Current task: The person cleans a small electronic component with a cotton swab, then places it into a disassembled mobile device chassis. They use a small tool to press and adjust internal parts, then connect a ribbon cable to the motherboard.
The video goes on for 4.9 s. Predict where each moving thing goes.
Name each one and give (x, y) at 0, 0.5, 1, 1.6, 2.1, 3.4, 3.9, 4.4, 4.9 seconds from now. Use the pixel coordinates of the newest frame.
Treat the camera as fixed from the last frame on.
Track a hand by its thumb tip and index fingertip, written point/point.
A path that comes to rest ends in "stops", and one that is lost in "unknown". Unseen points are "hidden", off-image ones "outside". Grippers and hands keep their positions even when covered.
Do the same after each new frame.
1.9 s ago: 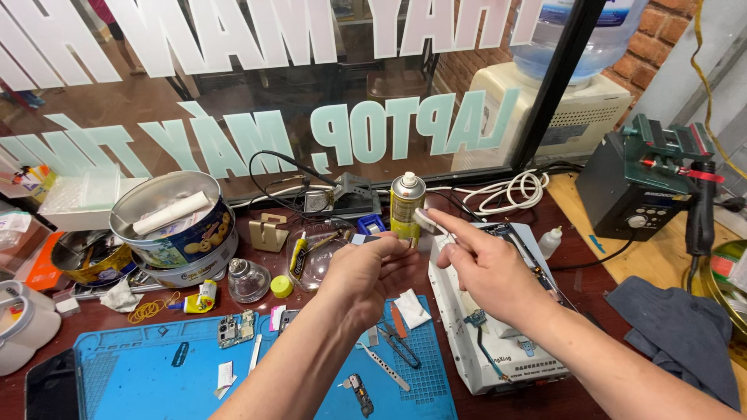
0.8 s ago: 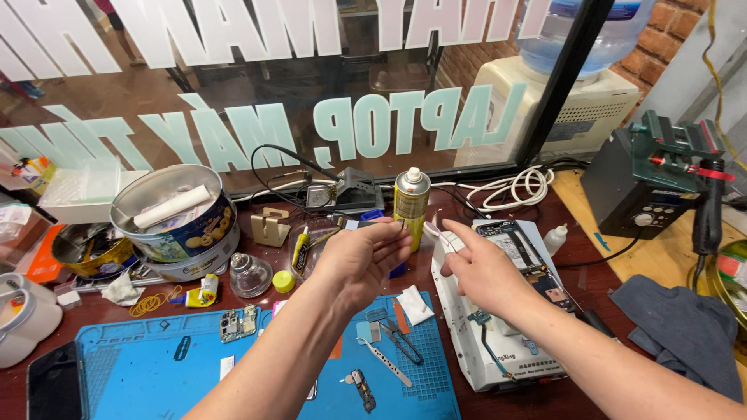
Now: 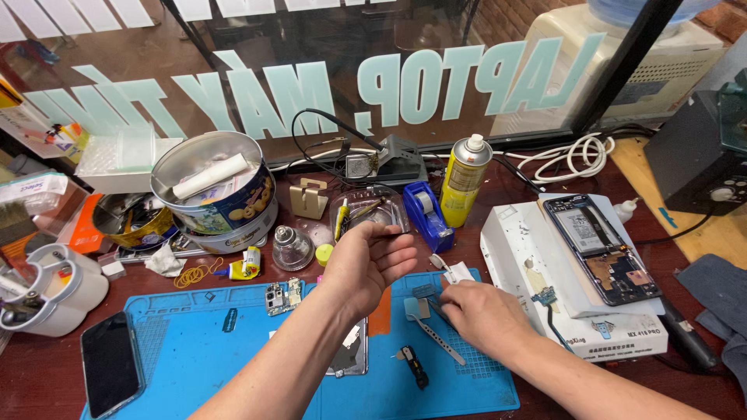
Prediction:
white toothbrush: (451, 279) (469, 313) stops
black ribbon cable: (389, 237) (439, 243) (456, 244) (467, 227) (494, 218) (547, 199) (555, 209) (557, 212) (525, 230)
small circuit board with teal flex strip: (544, 296) (544, 296) (549, 318) hidden hidden (510, 223) (506, 229) (495, 228) (512, 235)
left hand: (382, 225)/(399, 230) (442, 240)/(444, 235) (455, 242)/(451, 243) (460, 224)/(462, 226) (486, 214)/(485, 211) (482, 229)/(487, 220) (487, 239)/(489, 237) (482, 241)/(475, 223) (499, 249)/(494, 243)
right hand: (454, 309)/(452, 301) (526, 264)/(518, 259) (528, 281)/(524, 289) (505, 245)/(500, 229) (499, 238)/(492, 248) (527, 209)/(522, 207) (526, 216)/(517, 209) (552, 210)/(541, 204) (527, 232)/(521, 223)

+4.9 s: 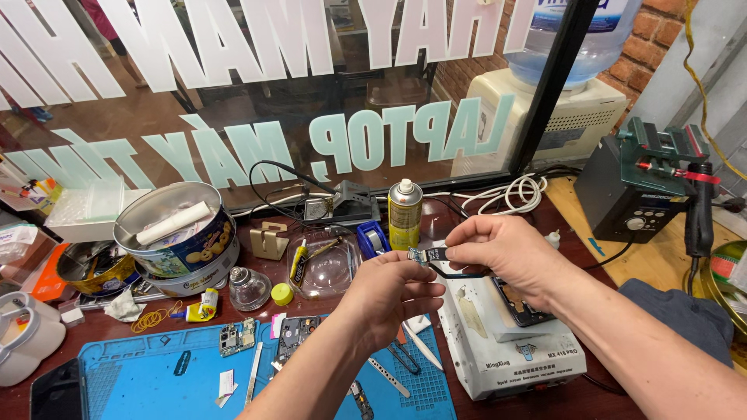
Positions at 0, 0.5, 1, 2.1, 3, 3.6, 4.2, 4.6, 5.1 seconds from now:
black ribbon cable: (449, 253) (441, 254) (442, 254) (443, 253) (458, 269) (463, 271) (467, 273) (469, 274) (472, 283)
small circuit board with teal flex strip: (418, 257) (415, 254) (414, 253) (417, 250) (430, 250) (433, 249) (433, 249) (434, 248) (436, 254)
left hand: (427, 271)/(423, 266) (424, 268)/(421, 266) (425, 261)/(420, 266) (425, 256)/(425, 263) (442, 260)/(438, 263) (443, 256)/(441, 262) (441, 260)/(439, 262) (439, 259)/(438, 260) (442, 269)/(443, 272)
right hand: (450, 255)/(447, 247) (447, 255)/(443, 247) (450, 255)/(446, 248) (451, 254)/(448, 248) (445, 253)/(441, 252) (447, 253)/(445, 251) (448, 255)/(442, 250) (447, 254)/(443, 251) (448, 261)/(447, 264)

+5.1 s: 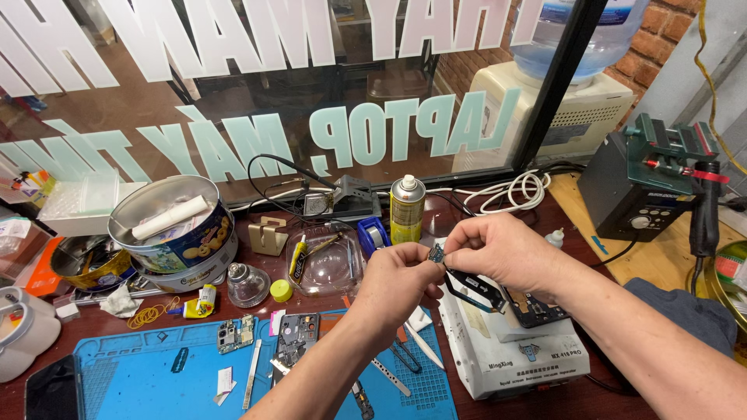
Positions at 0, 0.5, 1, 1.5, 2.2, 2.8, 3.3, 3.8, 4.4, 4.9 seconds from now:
black ribbon cable: (473, 283) (474, 284) (507, 215) (580, 230) (566, 280) (657, 210) (577, 219) (553, 220) (541, 232) (535, 246)
small circuit board with teal flex strip: (437, 253) (437, 254) (480, 230) (557, 257) (544, 302) (614, 226) (554, 241) (536, 252) (529, 266) (530, 284)
open phone chassis with battery: (531, 301) (531, 301) (531, 301) (531, 301) (505, 273) (524, 215) (539, 247) (538, 257) (530, 267) (522, 264)
left hand: (443, 269)/(443, 272) (442, 267)/(438, 276) (481, 237)/(484, 238) (476, 239)/(478, 228) (462, 229)/(460, 226) (449, 232)/(448, 222) (523, 284)/(491, 253) (508, 281)/(493, 269) (504, 281)/(486, 276) (490, 279)/(484, 270)
right hand: (449, 261)/(447, 263) (448, 257)/(448, 260) (517, 249)/(510, 255) (573, 249)/(575, 252) (554, 300)/(551, 303) (628, 230)/(630, 230) (568, 236)/(562, 237) (547, 245)/(543, 245) (534, 259)/(532, 259) (544, 280)/(537, 280)

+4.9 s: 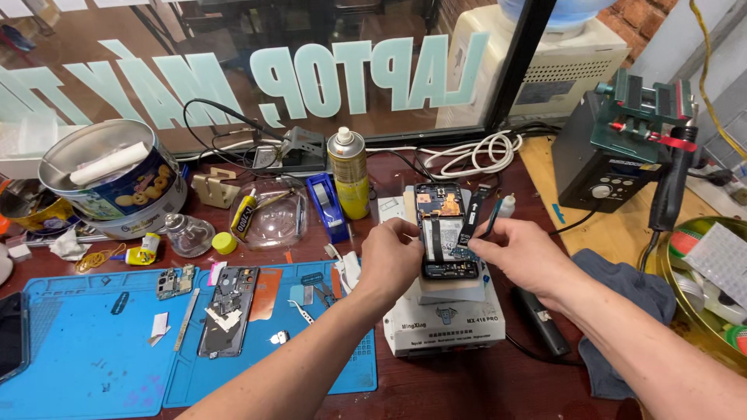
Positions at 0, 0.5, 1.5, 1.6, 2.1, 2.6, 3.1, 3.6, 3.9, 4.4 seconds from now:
black ribbon cable: (473, 213) (456, 230) (458, 238) (458, 239) (454, 235) (455, 235) (455, 236) stops
small circuit board with teal flex strip: (463, 252) (454, 268) (458, 271) stops
left hand: (420, 245)/(419, 235) (434, 265)/(440, 253) (442, 271)/(444, 263) (444, 275)/(444, 262) (447, 268)/(444, 262) (445, 268)/(444, 263) (448, 268)/(445, 262) (448, 281)/(445, 272) stops
right hand: (476, 248)/(472, 248) (459, 261)/(461, 260) (467, 269)/(466, 261) (467, 270)/(467, 262) (473, 273)/(469, 269) (469, 271)/(470, 265) (471, 277)/(469, 262) (469, 281)/(469, 268) stops

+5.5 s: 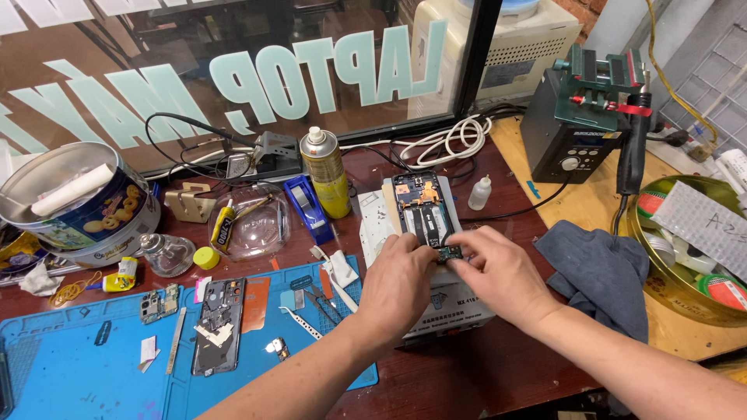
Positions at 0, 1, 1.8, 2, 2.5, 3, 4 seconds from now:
small circuit board with teal flex strip: (447, 253) (442, 255) (443, 255) (443, 255) (422, 245) stops
left hand: (427, 271)/(434, 261) (432, 264)/(433, 259) (432, 269)/(437, 257) (432, 267)/(436, 257) (385, 242)/(380, 235) (298, 300)/(293, 306) (400, 237)/(379, 230)
right hand: (455, 264)/(452, 242) (448, 252)/(455, 239) (443, 249)/(455, 241) (442, 250)/(455, 238) (442, 247)/(452, 233) (444, 246)/(456, 212) (461, 230)/(458, 234)

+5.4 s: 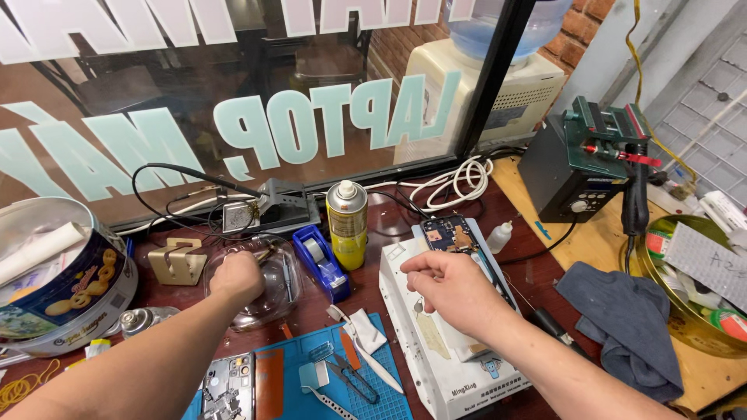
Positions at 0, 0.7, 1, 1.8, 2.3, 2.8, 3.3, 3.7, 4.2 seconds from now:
small brass screwdriver: (260, 255) (372, 258) (497, 253) (541, 252) (527, 263) (520, 261) (513, 259) stops
left hand: (248, 276)/(246, 270) (346, 280)/(350, 285) (442, 280)/(440, 290) (384, 294)/(381, 298) (407, 306)/(406, 304) (407, 304)/(404, 295) (417, 305)/(407, 308) (414, 303)/(404, 304) (413, 296)/(405, 295)
right hand: (408, 282)/(399, 275) (390, 267)/(383, 262) (459, 235)/(447, 250) (502, 242)/(510, 214) (500, 252)/(515, 219) stops

